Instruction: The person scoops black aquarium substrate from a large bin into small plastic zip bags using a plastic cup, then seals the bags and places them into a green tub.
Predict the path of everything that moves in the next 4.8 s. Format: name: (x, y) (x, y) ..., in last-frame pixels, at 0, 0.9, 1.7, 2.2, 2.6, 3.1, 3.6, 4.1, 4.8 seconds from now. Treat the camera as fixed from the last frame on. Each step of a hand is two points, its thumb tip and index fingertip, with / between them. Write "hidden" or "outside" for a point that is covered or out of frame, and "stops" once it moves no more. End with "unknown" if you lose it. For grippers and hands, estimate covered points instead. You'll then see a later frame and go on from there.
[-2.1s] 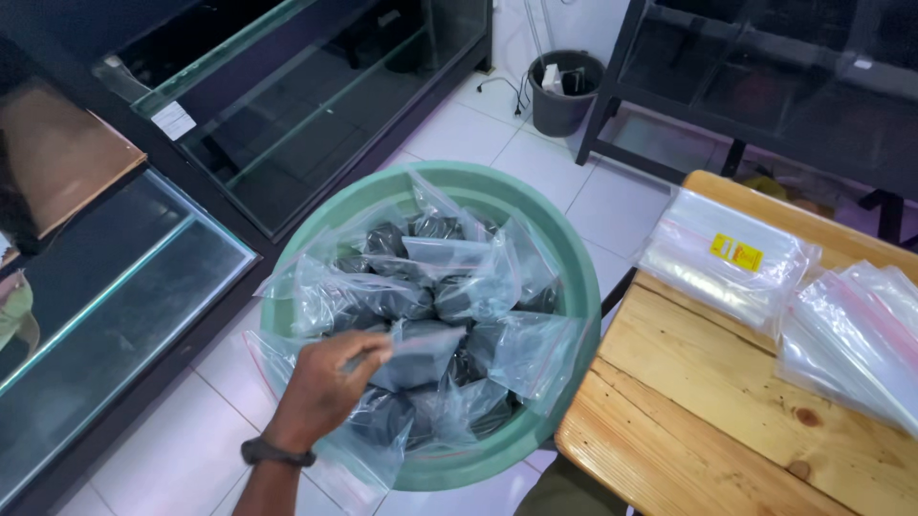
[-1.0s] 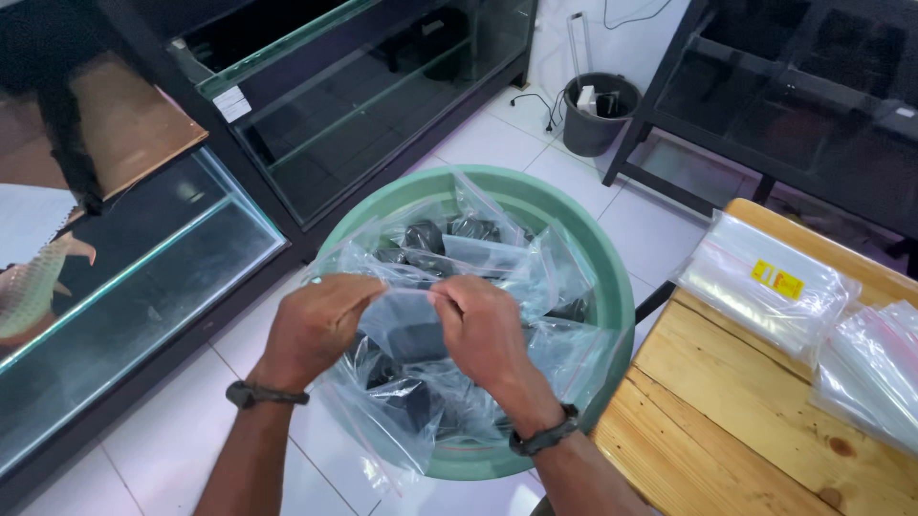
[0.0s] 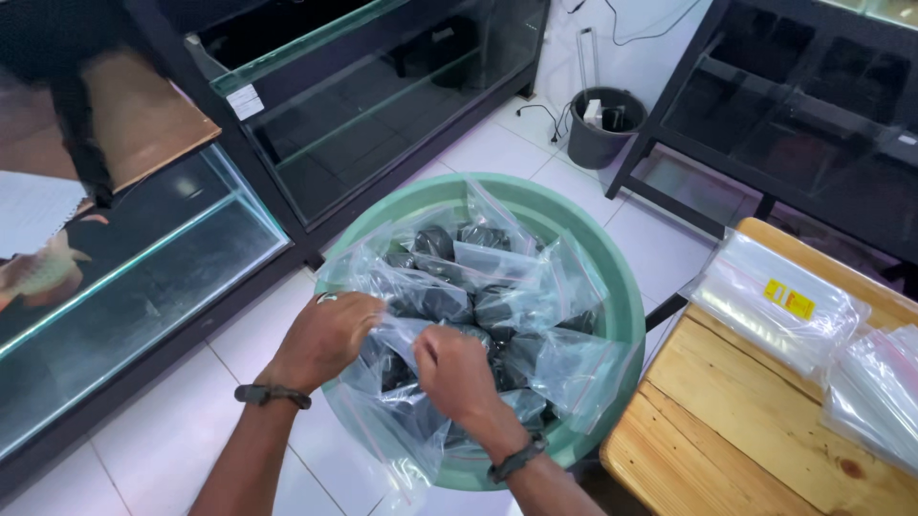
zip bag filled with black substrate: (399, 348) (395, 330) (432, 291) stops
loose stack of clear zip bags: (878, 394) (878, 394) (878, 394) (878, 394) (902, 394) (899, 427) (900, 412) outside (905, 412)
left hand: (378, 315)/(386, 306) (361, 330)/(379, 324) outside (867, 463)/(847, 423) (846, 419)/(832, 392) (845, 473)/(854, 424) (828, 462)/(833, 453) (872, 402)/(872, 404) (825, 467)/(832, 446)
right hand: (415, 338)/(423, 347) (404, 351)/(413, 363) unknown

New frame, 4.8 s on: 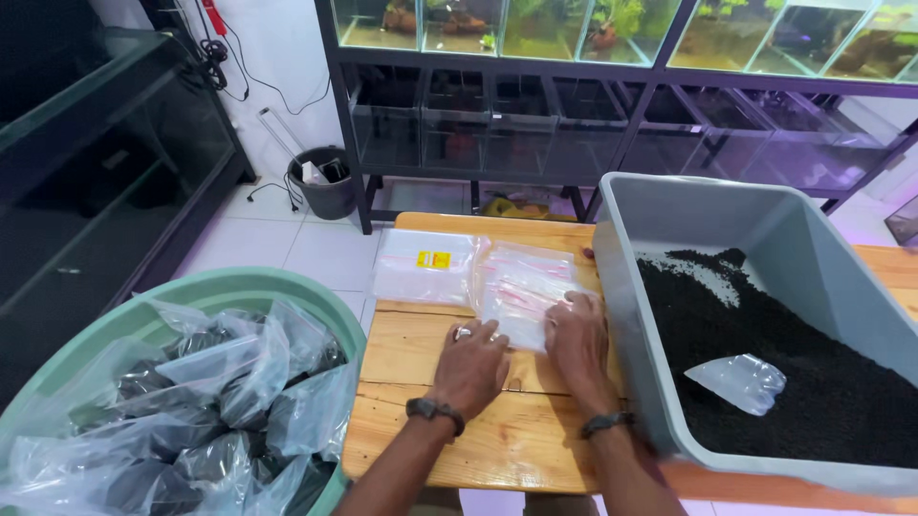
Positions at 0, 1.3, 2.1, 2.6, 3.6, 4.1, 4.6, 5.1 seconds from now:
single clear zip bag with red seal: (522, 312) (493, 406) (461, 408) (460, 400) (581, 355) (688, 257) (724, 309) (731, 292)
clear plastic scoop cup: (737, 383) (737, 383) (737, 383) (737, 383) (737, 383) (737, 383) (737, 383) (723, 395)
left hand: (507, 360)/(506, 343) (480, 370)/(482, 361) (467, 443)/(484, 473) (489, 451)/(491, 451) (532, 357)/(556, 332) (648, 265)/(659, 252) (691, 273)/(678, 286) (699, 266)/(680, 273)
right hand: (549, 321)/(548, 316) (527, 447)/(511, 442) (486, 464)/(498, 475) (498, 452)/(494, 446) (633, 364)/(588, 339) (677, 333)/(706, 230) (813, 321)/(816, 323) (751, 422)/(715, 377)

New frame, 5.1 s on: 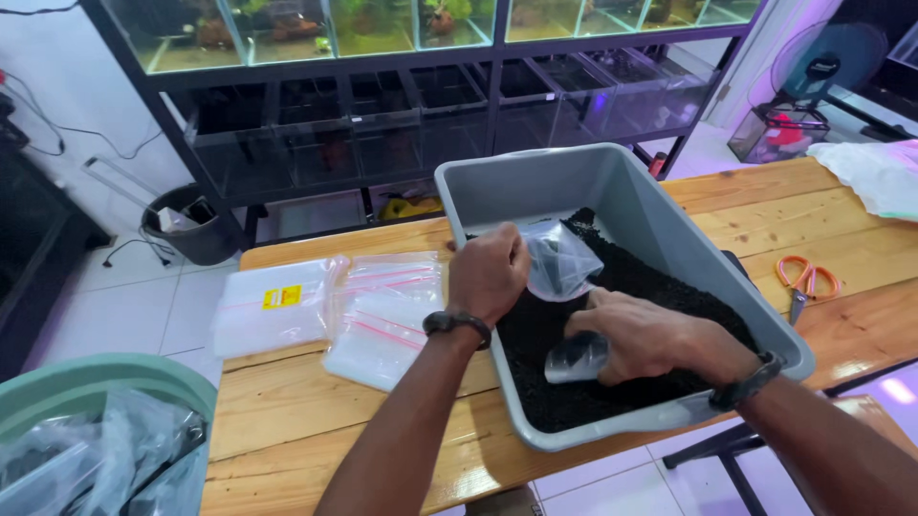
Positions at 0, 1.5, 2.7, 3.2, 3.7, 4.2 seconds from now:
single clear zip bag with red seal: (556, 261) (563, 259) (545, 234) stops
clear plastic scoop cup: (577, 358) (620, 296) (564, 208) (619, 285) (562, 349) (623, 236)
right hand: (602, 378)/(570, 342) (621, 337)/(601, 276) (589, 232)/(569, 181) (653, 300)/(616, 269) (580, 366)/(551, 331) (622, 280)/(637, 217)

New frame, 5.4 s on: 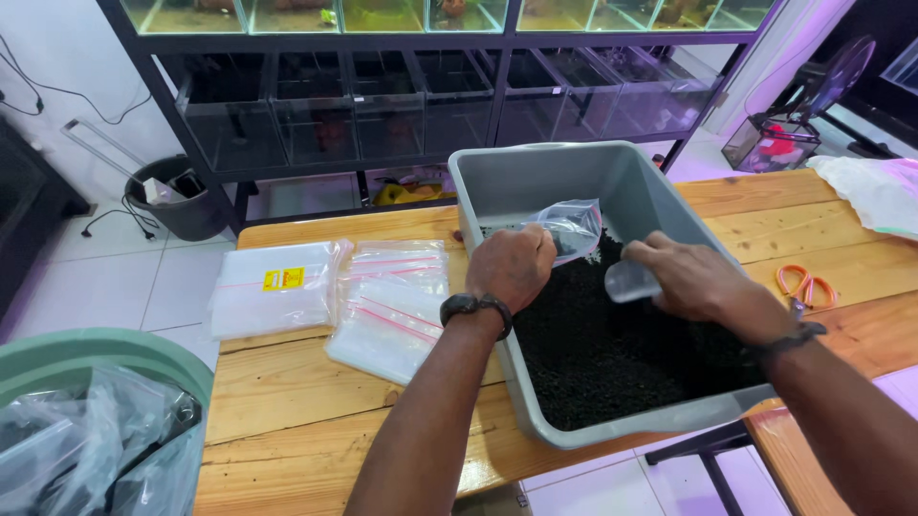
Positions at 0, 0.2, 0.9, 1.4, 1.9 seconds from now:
clear plastic scoop cup: (633, 280) (597, 308) (624, 304) (607, 208) (611, 195)
right hand: (659, 302)/(632, 258) (617, 320)/(581, 288) (617, 343)/(601, 269) (584, 228)/(610, 199) (581, 220)/(620, 174)

